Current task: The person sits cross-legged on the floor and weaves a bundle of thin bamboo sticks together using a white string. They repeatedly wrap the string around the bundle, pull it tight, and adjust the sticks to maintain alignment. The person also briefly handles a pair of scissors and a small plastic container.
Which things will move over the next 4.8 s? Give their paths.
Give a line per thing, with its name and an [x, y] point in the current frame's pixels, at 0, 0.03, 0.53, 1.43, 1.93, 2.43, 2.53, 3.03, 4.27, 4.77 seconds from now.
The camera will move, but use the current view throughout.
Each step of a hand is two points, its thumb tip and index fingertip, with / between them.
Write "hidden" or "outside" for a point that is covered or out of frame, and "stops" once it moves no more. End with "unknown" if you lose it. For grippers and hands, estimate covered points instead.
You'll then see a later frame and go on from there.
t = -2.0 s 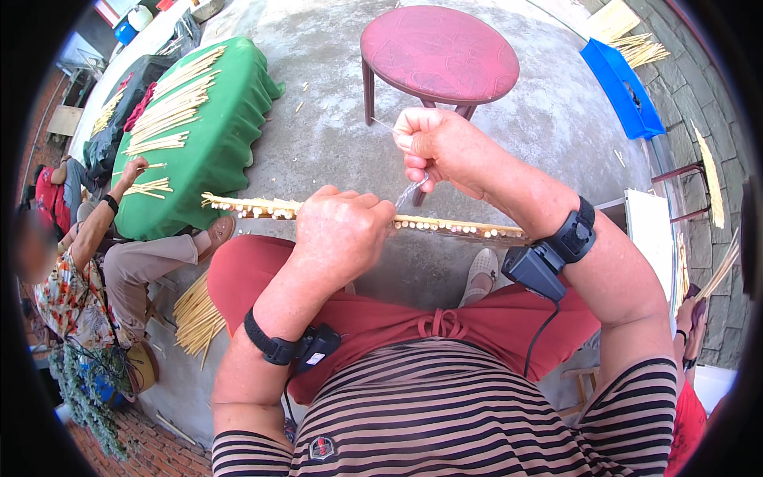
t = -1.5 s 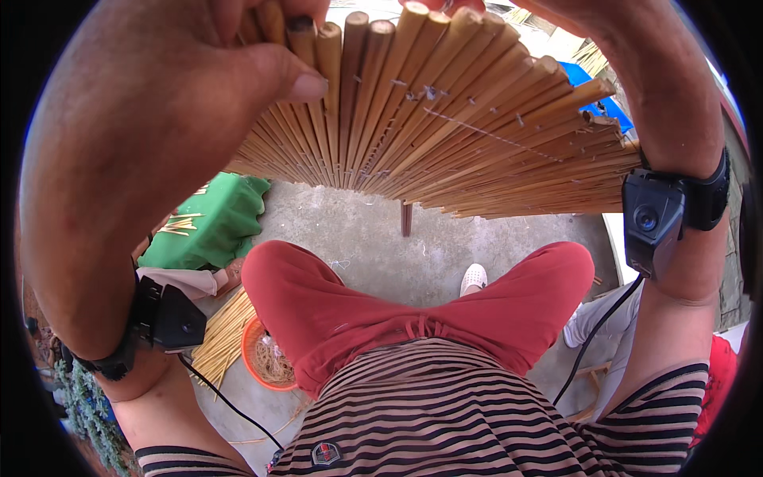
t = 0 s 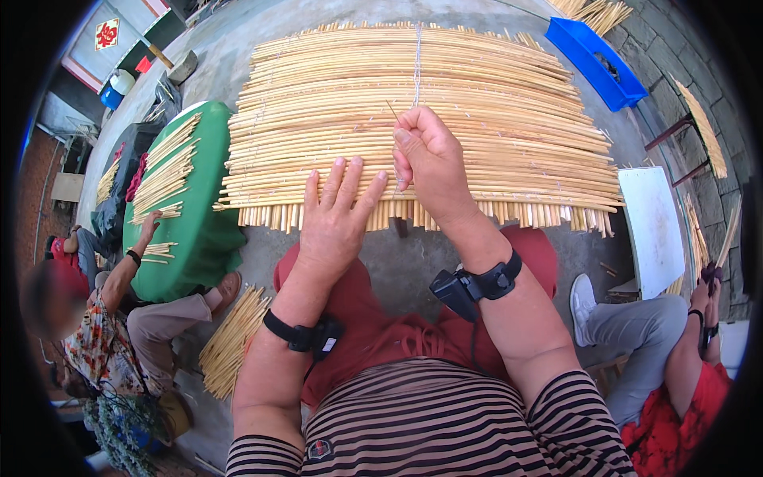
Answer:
woven bamboo stick mat: [411, 125] [411, 126] [386, 130] [389, 118] [412, 125] [413, 118] [416, 116] [407, 116] [402, 106] [402, 106]
needle with white string: [417, 89] [417, 87] [385, 117] [399, 109] [397, 110] [466, 115] [470, 114] [516, 140] [439, 83] [433, 78]
left hand: [363, 208]/[382, 177] [363, 207]/[383, 177] [382, 202]/[390, 177] [365, 171]/[384, 174] [372, 166]/[373, 166] [371, 170]/[384, 178] [372, 170]/[386, 180] [363, 161]/[373, 164] unknown
right hand: [398, 128]/[396, 134] [398, 126]/[396, 132] [416, 98]/[412, 104] [411, 113]/[408, 115] [413, 101]/[410, 105] [512, 78]/[507, 81] [522, 86]/[516, 87] [561, 126]/[556, 120] [429, 123]/[427, 124] [425, 113]/[426, 118]

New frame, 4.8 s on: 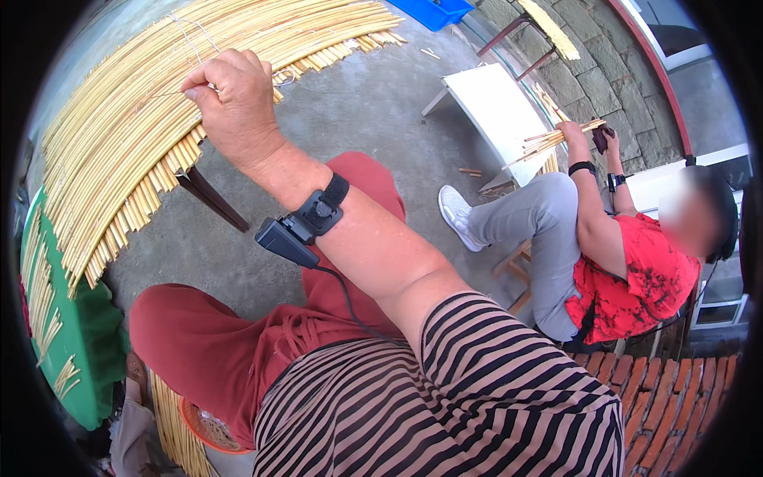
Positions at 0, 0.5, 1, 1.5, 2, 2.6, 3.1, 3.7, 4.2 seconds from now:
woven bamboo stick mat: [167, 101] [167, 101] [161, 101] [171, 92] [171, 92] [171, 92] [183, 77] [165, 123] [188, 130]
needle with white string: [200, 50] [209, 51] [191, 46] [203, 61] [187, 63] [183, 55] [167, 81] stops
right hand: [192, 89]/[193, 94] [212, 83]/[207, 79] [158, 121]/[160, 124] [143, 144]/[146, 146] [115, 197]/[105, 189] [260, 70]/[252, 56] [365, 22]/[372, 21] [375, 22]/[400, 17] [366, 34]/[374, 38]

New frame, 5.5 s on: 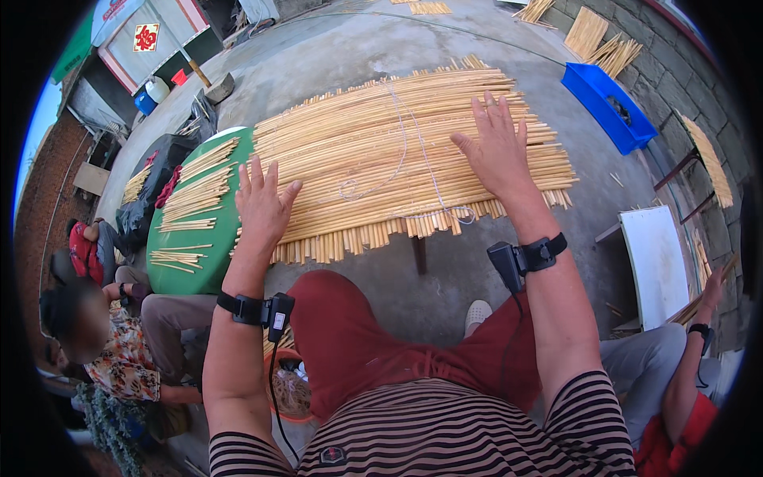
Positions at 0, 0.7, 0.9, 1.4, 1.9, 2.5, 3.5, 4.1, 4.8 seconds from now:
woven bamboo stick mat: [393, 155] [399, 162] [385, 169] stops
orange plastic basket of twine: [290, 388] [290, 388] [290, 388] [290, 388] [290, 388] [290, 388] [290, 388] [290, 388] [275, 425]
small wooden folding stool: hidden hidden hidden hidden hidden hidden [382, 419] [406, 464] hidden
left hand: [296, 186]/[271, 162] [324, 195]/[306, 170] [302, 200]/[284, 174] [312, 292]/[307, 264] [355, 469]/[358, 459] outside [326, 438]/[332, 436] [305, 436]/[311, 434] [297, 442]/[303, 437]
right hand: [453, 135]/[479, 99] [432, 131]/[449, 107] [458, 104]/[464, 90] [487, 278]/[489, 275] [434, 311]/[428, 298] [418, 364]/[411, 354] [419, 427]/[424, 424] [431, 467]/[430, 470] outside

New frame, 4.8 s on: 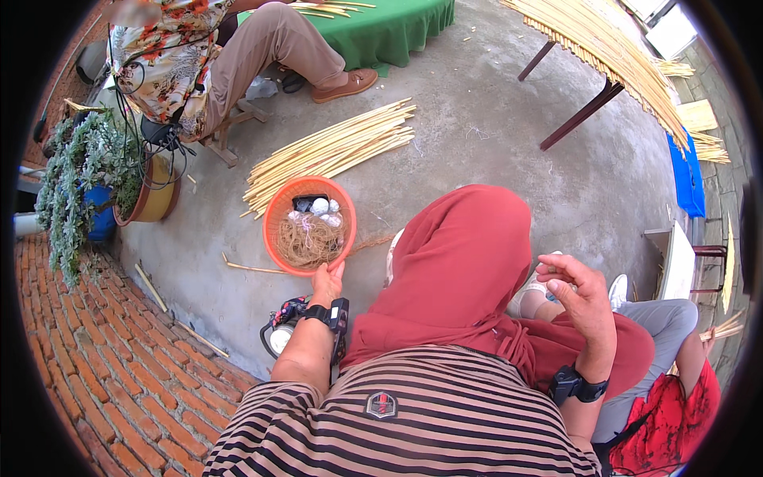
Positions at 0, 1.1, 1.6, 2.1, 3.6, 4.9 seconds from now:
orange plastic basket of twine: [310, 225] hidden hidden hidden [343, 208] [343, 208]
right hand: [551, 285]/[544, 262] [714, 300]/[689, 254] [734, 332]/[739, 294] [721, 340]/[729, 318] unknown

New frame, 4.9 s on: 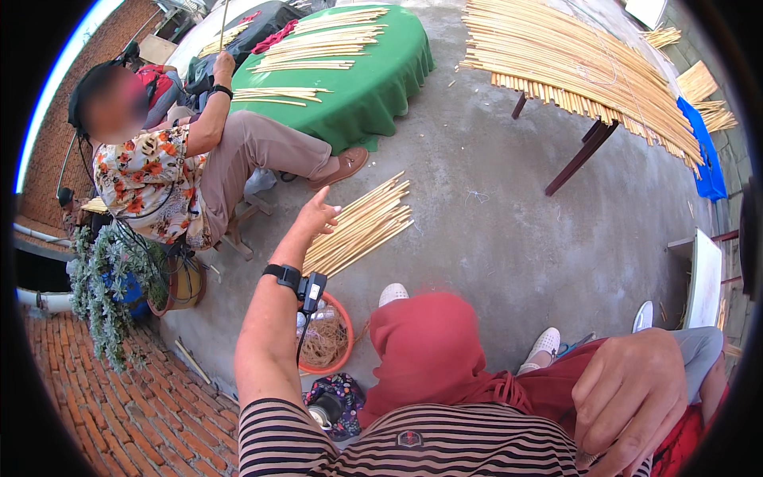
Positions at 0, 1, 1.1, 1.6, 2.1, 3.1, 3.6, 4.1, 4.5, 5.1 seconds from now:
magenta cloth: [274, 37] [274, 37] [274, 37] [274, 37] [274, 37] [274, 37] [324, 65] [473, 192] [400, 213] [438, 216]
left hand: [345, 204]/[331, 182] [297, 105]/[270, 84] [302, 106]/[275, 88] [303, 123]/[275, 118] [309, 118]/[278, 117] [300, 114]/[281, 117] [274, 38]/[244, 48] [492, 174]/[483, 153] [428, 193]/[420, 199] [458, 184]/[451, 193]
right hand: outside [529, 318]/[525, 300] [530, 320]/[527, 301] [530, 316]/[524, 308] [531, 317]/[521, 310] [528, 316]/[518, 310] [527, 311]/[525, 297] [630, 382]/[630, 367] [532, 416]/[535, 410] [562, 356]/[577, 352]

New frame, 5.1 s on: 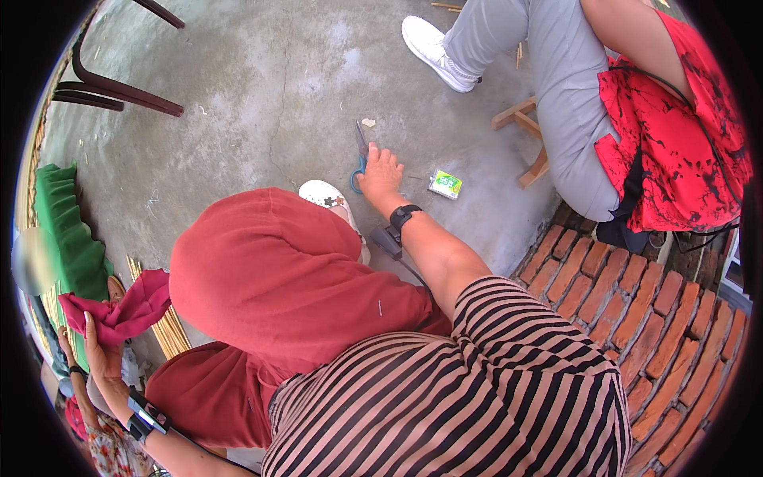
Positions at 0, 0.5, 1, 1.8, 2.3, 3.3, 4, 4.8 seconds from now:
magenta cloth: [119, 310] [121, 304] [194, 272] hidden hidden hidden hidden hidden
blue-handled scissors: [361, 161] [437, 178] [402, 145] [203, 428] [236, 382] [210, 418] stops
small plastic container with green label: [445, 184] [437, 183] [390, 143] [199, 408] [239, 374] [220, 437] [220, 437] [237, 402]
left hand: [87, 313]/[100, 304] [89, 304]/[101, 294] [190, 286]/[141, 270] [204, 424]/[200, 407] [243, 395]/[245, 387] [221, 439]/[200, 437] [216, 424]/[213, 421] [251, 394]/[248, 396]
right hand: [363, 174]/[374, 151] [443, 187]/[441, 163] [393, 158]/[407, 112] [204, 440]/[173, 451] [182, 412]/[171, 416] outside/[182, 428] [165, 461]/[147, 409] [184, 411]/[174, 409]

